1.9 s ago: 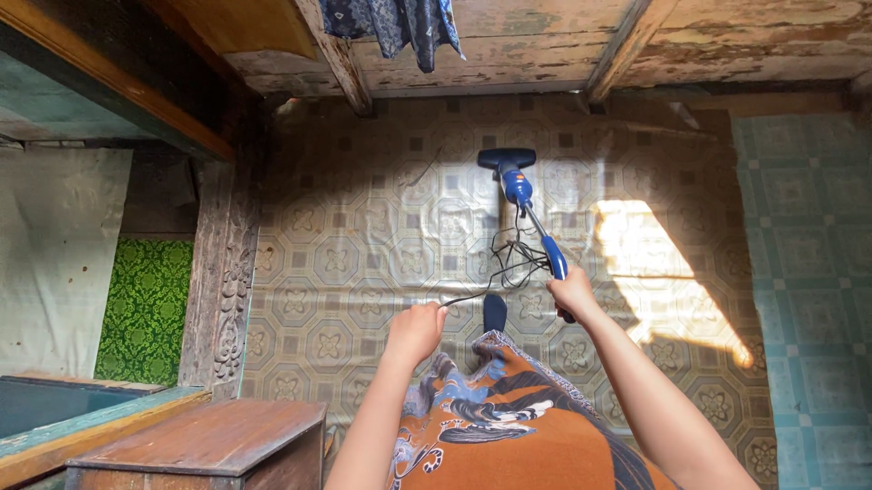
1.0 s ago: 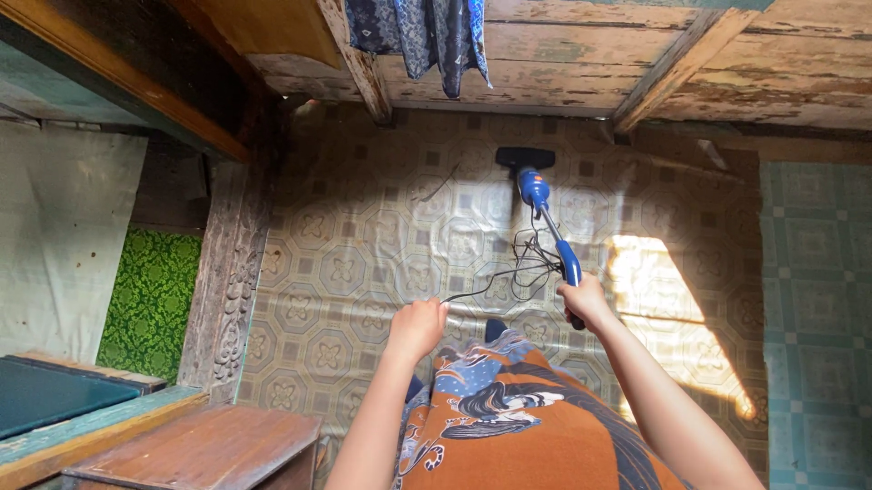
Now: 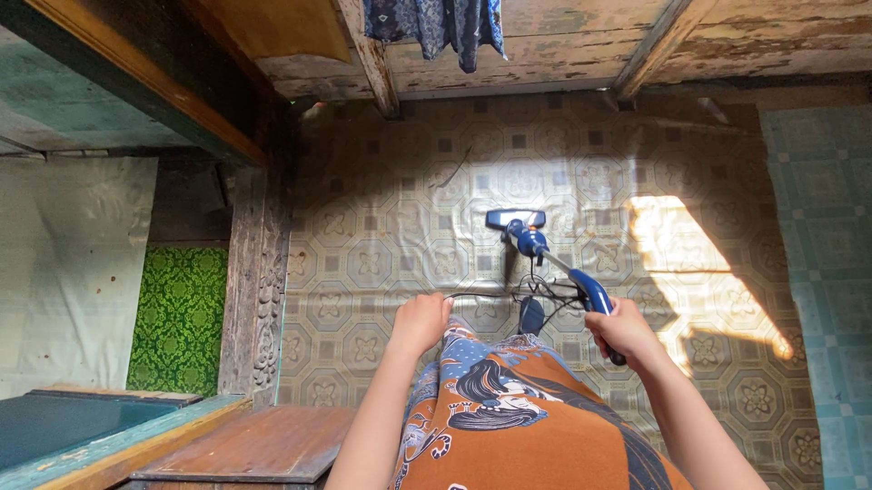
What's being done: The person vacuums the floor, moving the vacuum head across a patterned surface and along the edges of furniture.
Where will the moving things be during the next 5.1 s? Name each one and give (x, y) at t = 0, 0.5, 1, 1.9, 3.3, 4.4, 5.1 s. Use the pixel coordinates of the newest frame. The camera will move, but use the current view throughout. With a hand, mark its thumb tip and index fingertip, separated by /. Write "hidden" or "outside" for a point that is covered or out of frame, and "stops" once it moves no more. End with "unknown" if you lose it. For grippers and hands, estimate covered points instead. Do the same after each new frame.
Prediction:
blue stick vacuum cleaner: (541, 252) (540, 173) (543, 145) (523, 265) (502, 139) (450, 194) (460, 133)
black power cord: (529, 291) (523, 236) (529, 211) (520, 303) (483, 188) (429, 231) (440, 183)
left hand: (451, 302)/(439, 311) (458, 282)/(448, 294) (468, 269)/(459, 283) (447, 299)/(438, 303) (416, 219)/(403, 230) (372, 242)/(363, 249) (383, 219)/(371, 231)
right hand: (585, 320)/(593, 322) (562, 241)/(565, 242) (561, 209)/(573, 205) (549, 334)/(559, 330) (522, 205)/(528, 201) (481, 270)/(488, 268) (483, 209)/(491, 208)

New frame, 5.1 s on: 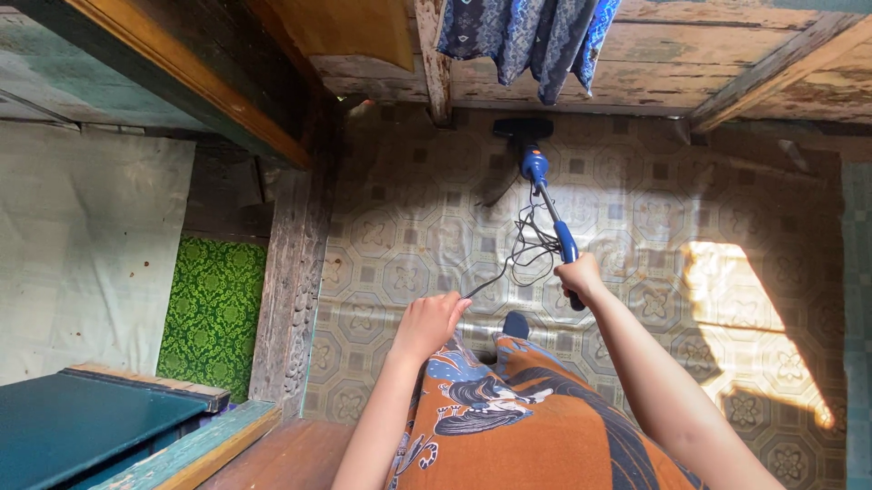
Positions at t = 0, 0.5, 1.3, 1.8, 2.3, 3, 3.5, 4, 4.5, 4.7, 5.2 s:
blue stick vacuum cleaner: (541, 185) (528, 246) (527, 246) (540, 188) (552, 216) (592, 327) (594, 278) (561, 204) (583, 245) (603, 291) (584, 313)
black power cord: (522, 250) (510, 294) (509, 297) (528, 250) (543, 284) (605, 394) (613, 338) (600, 275) (607, 309) (619, 340) (611, 367)
left hand: (468, 303)/(451, 310) (451, 314)/(436, 319) (454, 320)/(439, 322) (477, 304)/(463, 311) (497, 348)/(480, 353) (532, 452)/(515, 456) (578, 397)/(559, 401) (606, 339)/(587, 341) (603, 369)/(584, 372) (599, 387)/(579, 391) (592, 428)/(575, 430)
right hand: (557, 271)/(565, 272) (548, 334)/(561, 337) (556, 350)/(565, 348) (567, 279)/(573, 278) (580, 301)/(587, 300) (681, 419)/(688, 412) (691, 360)/(694, 354) (636, 261)/(639, 260) (655, 303)/(661, 298) (674, 347)/(680, 345) (674, 363)/(677, 356)

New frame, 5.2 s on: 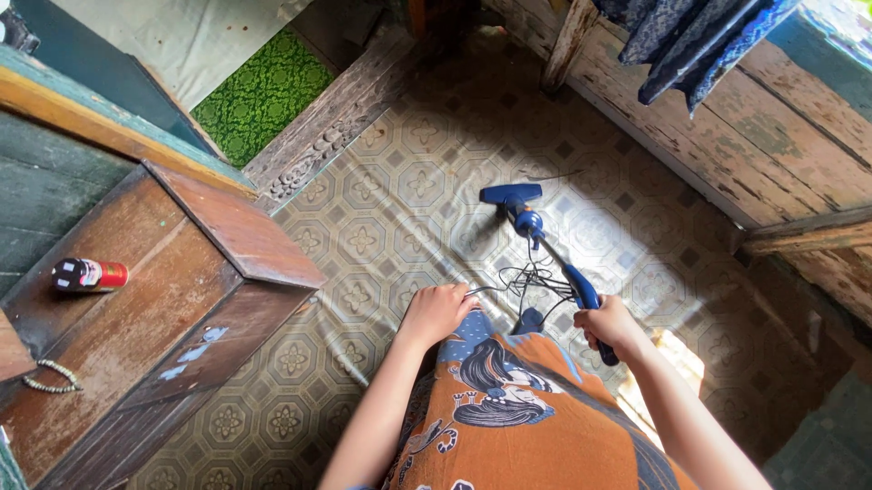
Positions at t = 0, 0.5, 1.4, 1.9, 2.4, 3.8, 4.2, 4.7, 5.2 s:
blue stick vacuum cleaner: (538, 235) (537, 144) (538, 120) (528, 201) (468, 252) (523, 327) (545, 358) (518, 329) (492, 312)
black power cord: (526, 279) (531, 211) (542, 181) (522, 245) (471, 297) (538, 384) (567, 417) (530, 376) (503, 359)
left hand: (476, 300)/(462, 298) (477, 268)/(464, 272) (499, 227)/(487, 230) (458, 271)/(447, 272) (414, 320)/(402, 320) (505, 433)/(490, 430) (520, 459)/(505, 453) (485, 429)/(472, 426) (454, 386)/(442, 386)
right hand: (575, 319)/(583, 316) (574, 220)/(580, 218) (573, 198)/(579, 198) (564, 265)/(571, 262) (520, 317)/(522, 319) (579, 396)/(588, 384) (610, 426)/(636, 438) (594, 389)/(608, 387) (580, 396)/(586, 391)

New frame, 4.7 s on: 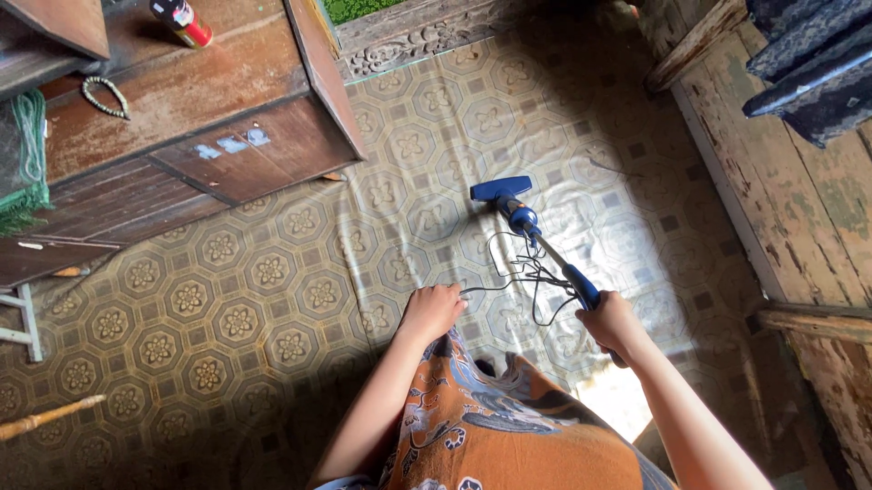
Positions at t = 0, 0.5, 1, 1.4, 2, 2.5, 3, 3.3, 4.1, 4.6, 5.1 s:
blue stick vacuum cleaner: (534, 234) (516, 215) (502, 224) (486, 292) (476, 253) (468, 146) (463, 126) (464, 161) (468, 307) (462, 229) (459, 143)
black power cord: (526, 276) (508, 253) (493, 267) (488, 344) (469, 316) (452, 209) (446, 190) (446, 223) (461, 362) (447, 297) (440, 213)
left hand: (464, 302)/(453, 297) (454, 254)/(443, 252) (447, 267)/(435, 262) (432, 342)/(422, 337) (412, 351)/(399, 348) (385, 260)/(376, 267) (377, 241)/(369, 248) (384, 264)/(375, 272) (395, 369)/(381, 373) (389, 332)/(376, 339) (370, 272)/(360, 280)
right hand: (579, 312)/(592, 317) (562, 314)/(569, 314) (530, 329)/(535, 329) (526, 403)/(532, 400) (503, 354)/(508, 351) (489, 225)/(503, 225) (485, 209)/(497, 197) (486, 248)/(502, 226) (502, 391)/(518, 363) (482, 310)/(499, 312) (494, 229)/(499, 225)

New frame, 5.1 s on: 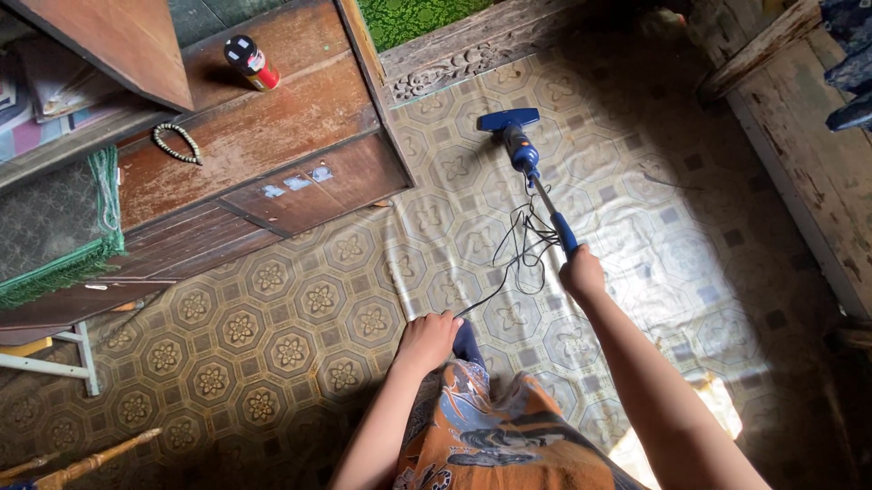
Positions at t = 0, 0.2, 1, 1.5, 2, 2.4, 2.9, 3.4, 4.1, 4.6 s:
blue stick vacuum cleaner: (531, 176) (531, 178) (549, 328) (552, 322) (519, 215) (500, 147) (499, 166) (522, 270) (527, 321) (488, 196)
black power cord: (522, 252) (518, 250) (551, 382) (554, 390) (517, 297) (492, 229) (489, 235) (525, 331) (534, 388) (492, 276)
left hand: (460, 321)/(447, 328) (462, 313)/(449, 320) (495, 401)/(482, 401) (504, 416)/(490, 417) (476, 354)/(464, 362) (451, 298)/(441, 306) (453, 297)/(442, 307) (478, 373)/(466, 378) (488, 411)/(475, 413) (460, 336)/(448, 343)
right hand: (573, 264)/(578, 259) (571, 273)/(574, 268) (592, 435)/(602, 430) (616, 435)/(622, 428) (573, 303)/(573, 298) (543, 226)/(546, 222) (535, 254)/(541, 252) (569, 370)/(578, 369) (584, 427)/(590, 424) (531, 284)/(538, 281)

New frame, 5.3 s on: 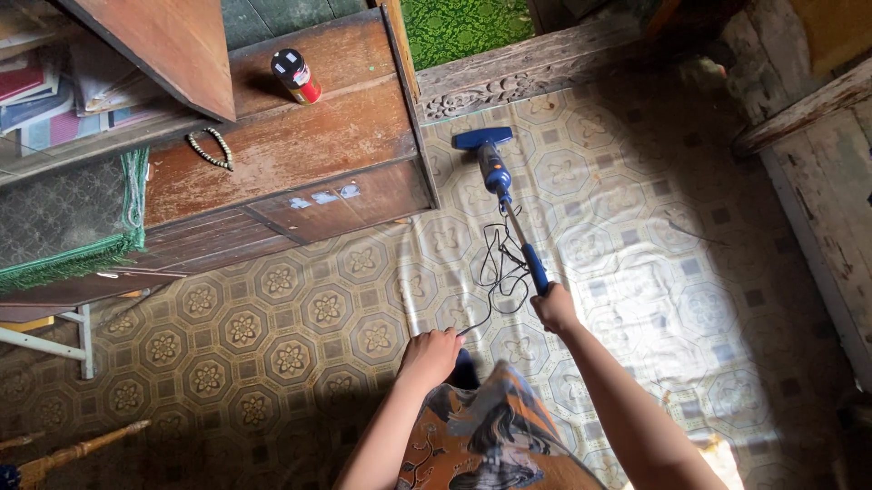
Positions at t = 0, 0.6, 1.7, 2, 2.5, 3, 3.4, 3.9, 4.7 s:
blue stick vacuum cleaner: (504, 199) (534, 319) (515, 274) (493, 210) (483, 196) (499, 284) (518, 390) (500, 356) (457, 203)
black power cord: (499, 275) (544, 386) (522, 361) (492, 289) (480, 268) (501, 347) (528, 459) (510, 424) (455, 280)
left hand: (463, 339)/(449, 347) (499, 425)/(484, 425) (480, 419)/(467, 424) (457, 358)/(444, 365) (442, 335)/(430, 342) (466, 407)/(452, 411) (483, 486)/(466, 487) (474, 477)/(460, 477) (414, 352)/(403, 360)
right hand: (535, 298)/(543, 298) (591, 431)/(597, 434) (565, 381)/(570, 382) (531, 307)/(538, 307) (516, 295)/(521, 300) (540, 391)/(547, 399) outside (548, 475)/(553, 479) (495, 297)/(501, 300)

